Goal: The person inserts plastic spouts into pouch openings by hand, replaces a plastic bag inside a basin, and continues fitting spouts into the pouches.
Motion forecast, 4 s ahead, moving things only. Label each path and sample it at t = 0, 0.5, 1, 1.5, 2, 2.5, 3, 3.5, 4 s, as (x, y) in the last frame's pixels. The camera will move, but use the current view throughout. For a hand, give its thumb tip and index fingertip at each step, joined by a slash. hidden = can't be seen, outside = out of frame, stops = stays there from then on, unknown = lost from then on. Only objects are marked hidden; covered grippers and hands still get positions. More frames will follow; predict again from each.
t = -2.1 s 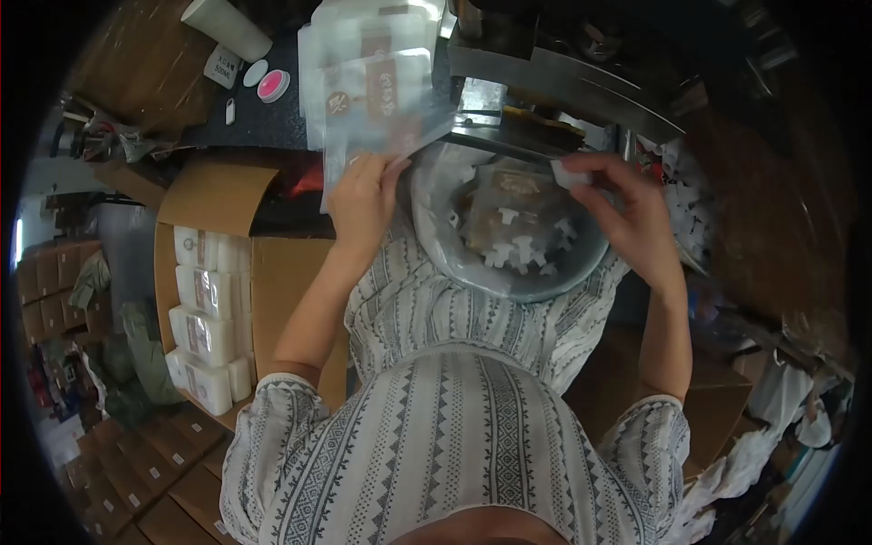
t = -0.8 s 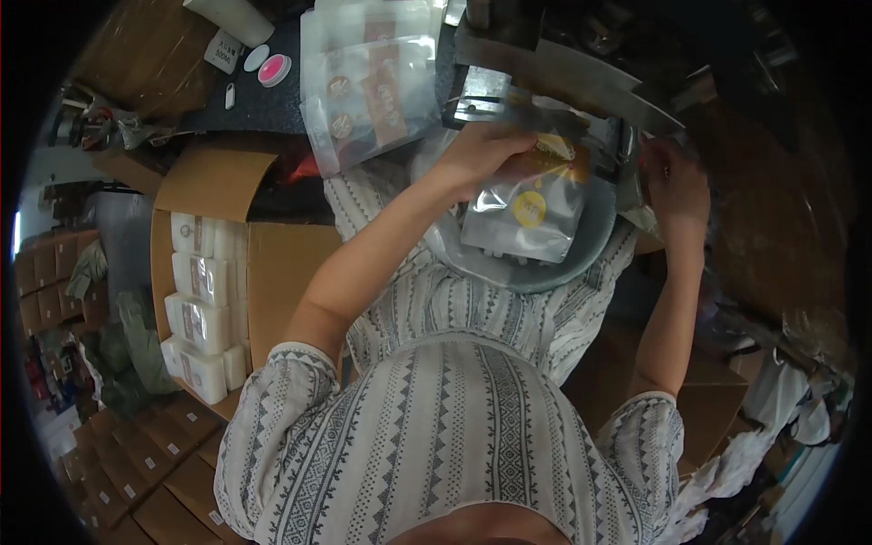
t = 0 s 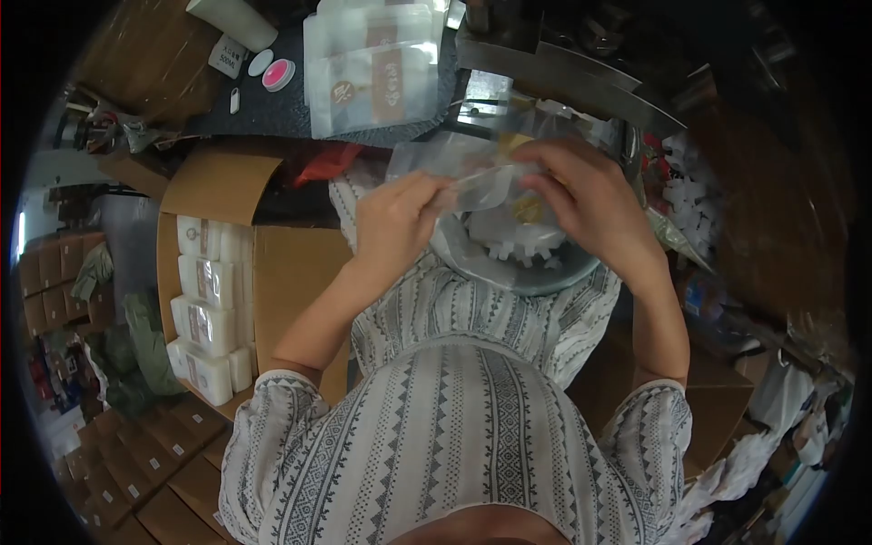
clear printed pouch: (456, 170) (532, 196) (531, 194) hidden hidden hidden hidden hidden hidden
clear printed pouch: hidden (373, 89) (387, 120) (468, 164) (539, 194) (531, 192) hidden hidden hidden
clear printed pouch: hidden hidden hidden hidden (371, 91) (376, 125) (514, 209) (534, 190) hidden
clear printed pouch: hidden hidden hidden hidden hidden hidden (368, 64) (365, 65) (468, 157)
white plastic spout: hidden hidden hidden (570, 167) (554, 107) hidden hidden hidden hidden
left hand: (444, 192)/(449, 185) (534, 148)/(535, 163) (387, 149)/(385, 141) (451, 176)/(453, 168) (532, 144)/(532, 150) (400, 144)/(396, 128) (512, 191)/(511, 188) (428, 93)/(396, 61) (452, 179)/(452, 170)
right hand: (533, 174)/(528, 144) (664, 179)/(671, 161) (675, 188)/(676, 173) (573, 175)/(575, 154) (613, 181)/(622, 150) (651, 181)/(649, 156) (567, 174)/(567, 137) (654, 185)/(661, 169) (572, 184)/(554, 156)

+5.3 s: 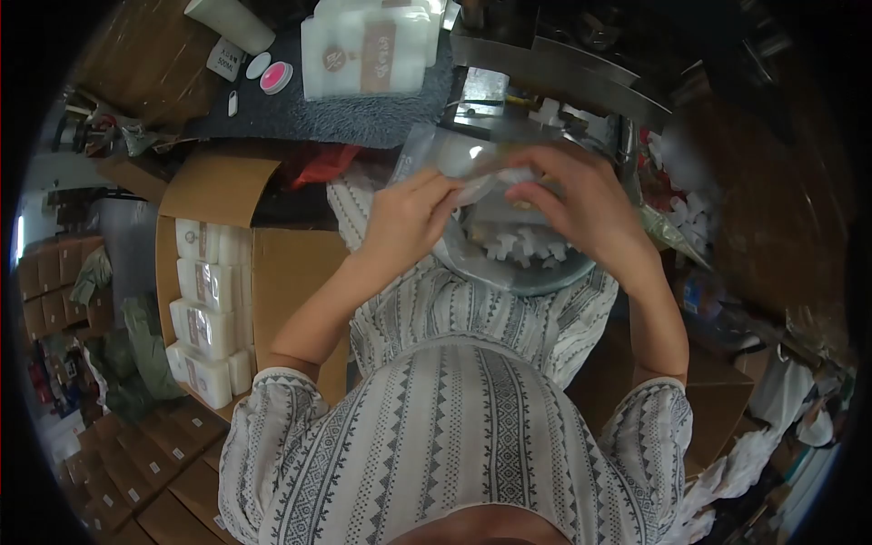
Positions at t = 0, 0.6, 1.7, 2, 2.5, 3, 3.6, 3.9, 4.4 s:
clear printed pouch: (456, 166) (528, 187) hidden hidden hidden hidden hidden hidden hidden
clear printed pouch: (365, 59) (365, 59) (511, 185) (526, 195) (526, 192) hidden hidden hidden hidden
clear printed pouch: hidden hidden hidden (362, 57) (384, 121) (473, 169) (527, 200) (539, 205) (530, 200)
white plastic spout: hidden hidden hidden hidden (619, 163) (542, 173) (573, 174) (581, 173) (553, 112)
left hand: (456, 191)/(458, 182) (446, 79)/(418, 53) (505, 196)/(501, 192) (525, 134)/(527, 153) (398, 150)/(394, 136) (479, 197)/(478, 189) (514, 203)/(515, 194) (529, 202)/(528, 192) (521, 150)/(520, 161)
right hand: (515, 193)/(516, 158) (656, 166)/(662, 158) (558, 180)/(555, 150) (652, 168)/(659, 147) (627, 179)/(624, 154) (547, 191)/(540, 162) (572, 190)/(569, 165) (578, 193)/(575, 165) (606, 183)/(612, 142)

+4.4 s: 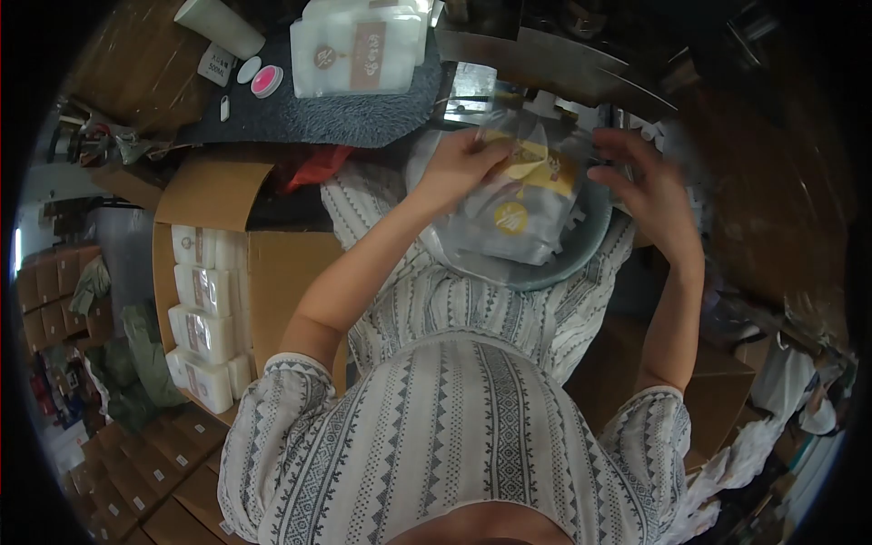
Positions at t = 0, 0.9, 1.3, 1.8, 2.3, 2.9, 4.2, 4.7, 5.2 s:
clear printed pouch: (357, 57) (415, 152) (515, 197) (518, 182) (518, 182) hidden hidden hidden hidden
clear printed pouch: hidden (370, 73) (370, 73) (382, 89) (407, 142) (522, 199) hidden hidden hidden
clear printed pouch: hidden hidden hidden hidden (352, 55) (352, 55) (520, 182) (520, 185) hidden
clear printed pouch: hidden hidden hidden hidden hidden hidden (364, 61) (368, 110) (441, 162)
white plastic spout: hidden (529, 146) (541, 104) (536, 111) (532, 119) hidden hidden hidden hidden
white plastic spout: hidden hidden hidden hidden (624, 157) (544, 104) hidden hidden hidden
white plastic spout: hidden hidden hidden hidden hidden hidden hidden (649, 138) (514, 170)
left hand: (511, 145)/(511, 156) (401, 163)/(401, 156) (517, 160)/(513, 165) (413, 131)/(399, 101) (399, 160)/(397, 153) (521, 154)/(514, 168) (523, 129)/(525, 144) (391, 146)/(386, 126) (451, 193)/(449, 184)
right hand: (598, 174)/(602, 133) (541, 161)/(538, 138) (593, 150)/(590, 127) (647, 146)/(653, 131) (642, 158)/(641, 146) (603, 157)/(604, 132) (616, 161)/(625, 138) (646, 171)/(650, 152) (513, 185)/(513, 151)

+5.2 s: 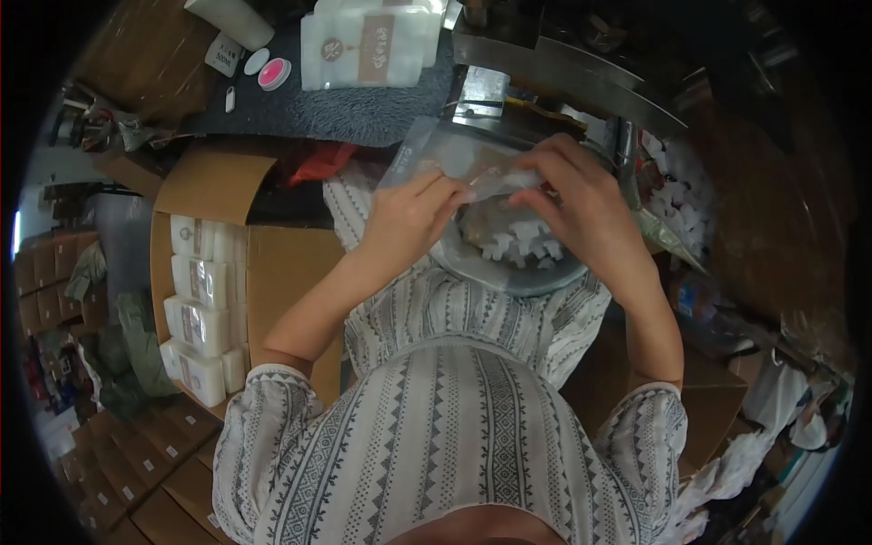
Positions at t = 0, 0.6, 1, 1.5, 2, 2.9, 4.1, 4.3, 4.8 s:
clear printed pouch: (450, 166) (527, 192) (526, 189) hidden hidden hidden hidden hidden hidden
clear printed pouch: hidden hidden hidden (381, 131) (378, 125) (494, 187) hidden hidden hidden
clear printed pouch: hidden hidden hidden hidden hidden (374, 98) (498, 181) (523, 200) (522, 192)
clear printed pouch: hidden hidden hidden hidden hidden hidden (372, 97) (372, 97) (386, 108)
stack of printed pouches: (364, 50) (364, 50) (370, 79) (373, 94) stops
white plastic spout: hidden hidden hidden (611, 158) (543, 161) (547, 164) hidden hidden hidden
white plastic spout: hidden hidden hidden hidden hidden hidden (545, 159) (551, 110) hidden
left hand: (458, 198)/(456, 189) (507, 129)/(508, 139) (404, 63)/(372, 35) (389, 156)/(388, 139) (392, 138)/(386, 128) (487, 202)/(488, 192) (496, 202)/(496, 199) (531, 151)/(528, 163) (410, 145)/(399, 119)
right hand: (522, 194)/(523, 159) (649, 151)/(649, 135) (650, 157)/(654, 138) (614, 170)/(621, 143) (544, 173)/(546, 149) (545, 185)/(544, 164) (544, 182)/(536, 154) (609, 166)/(612, 145) (660, 169)/(661, 160)

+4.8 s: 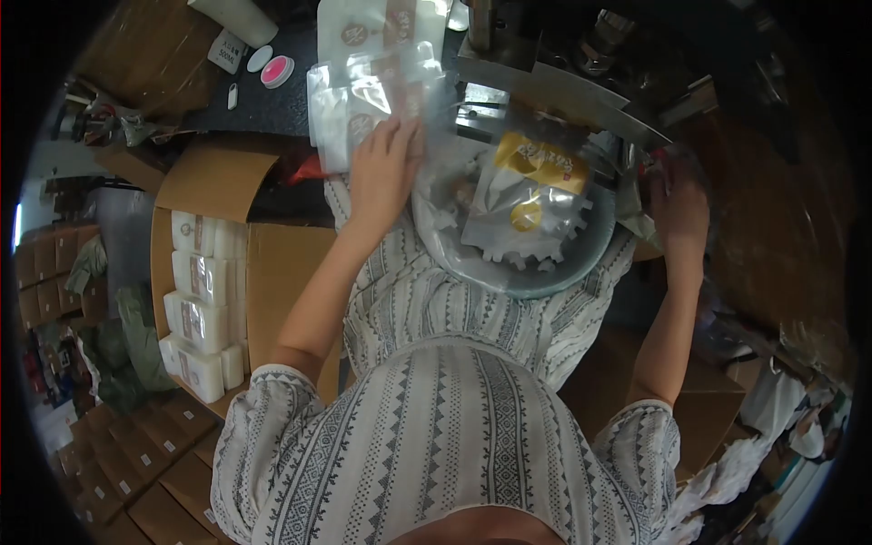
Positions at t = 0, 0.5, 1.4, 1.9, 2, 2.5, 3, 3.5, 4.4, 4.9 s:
clear printed pouch: (388, 109) (394, 127) (526, 206) (521, 192) (521, 192) hidden hidden hidden hidden hidden
clear printed pouch: hidden hidden (374, 105) (405, 162) (428, 171) (530, 193) (532, 183) hidden hidden hidden
clear printed pouch: hidden hidden hidden (373, 99) (373, 99) (373, 99) (379, 117) (465, 164) (523, 203) (523, 203)
clear printed pouch: hidden hidden hidden hidden hidden hidden hidden (370, 113) (370, 114) (451, 166)
white plastic spout: hidden hidden hidden (548, 169) (517, 173) hidden hidden hidden hidden hidden
left hand: (412, 146)/(401, 119) (388, 144)/(390, 137) (530, 142)/(534, 152) (400, 170)/(397, 163) (419, 182)/(416, 175) (539, 145)/(537, 153) (402, 151)/(394, 126) (436, 167)/(439, 157) (405, 127)/(386, 97) (418, 175)/(419, 167)
right hand: (662, 175)/(664, 166) (537, 165)/(533, 144) (656, 185)/(662, 176) (557, 178)/(558, 161) (533, 177)/(532, 156) (637, 186)/(646, 161) (653, 191)/(659, 178) (574, 187)/(571, 158) (653, 186)/(652, 172) (551, 179)/(546, 153)

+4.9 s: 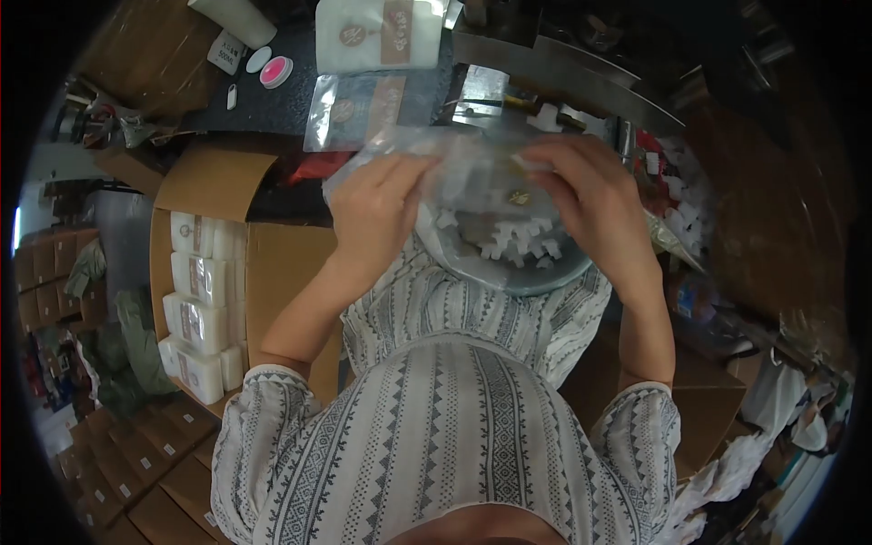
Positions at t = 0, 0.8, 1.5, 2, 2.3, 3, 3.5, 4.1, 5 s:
clear plastic liner bag: (484, 245) (484, 245) (484, 245) (484, 245) (484, 245) (494, 240) (486, 256) (508, 254) (476, 227)
clear printed pouch: (450, 161) (526, 193) hidden hidden hidden hidden hidden hidden hidden
clear printed pouch: (365, 112) (365, 112) (448, 170) (519, 198) (506, 305) (506, 305) (506, 305) hidden hidden
white plastic spout: hidden hidden (513, 175) (514, 201) (514, 214) (513, 251) (513, 251) hidden hidden
left hand: (417, 169)/(417, 162) (439, 129)/(417, 97) (439, 183)/(441, 174) (526, 142)/(529, 154) (446, 151)/(453, 176) (436, 222)/(434, 218) (348, 222)/(372, 209) (363, 217)/(375, 212) (358, 224)/(376, 219)
right hand: (548, 171)/(543, 145) (647, 165)/(648, 150) (528, 184)/(526, 153) (583, 209)/(587, 183) (568, 221)/(575, 201) (540, 242)/(544, 238) (596, 219)/(614, 214) (630, 261)/(621, 254) (495, 203)/(502, 207)

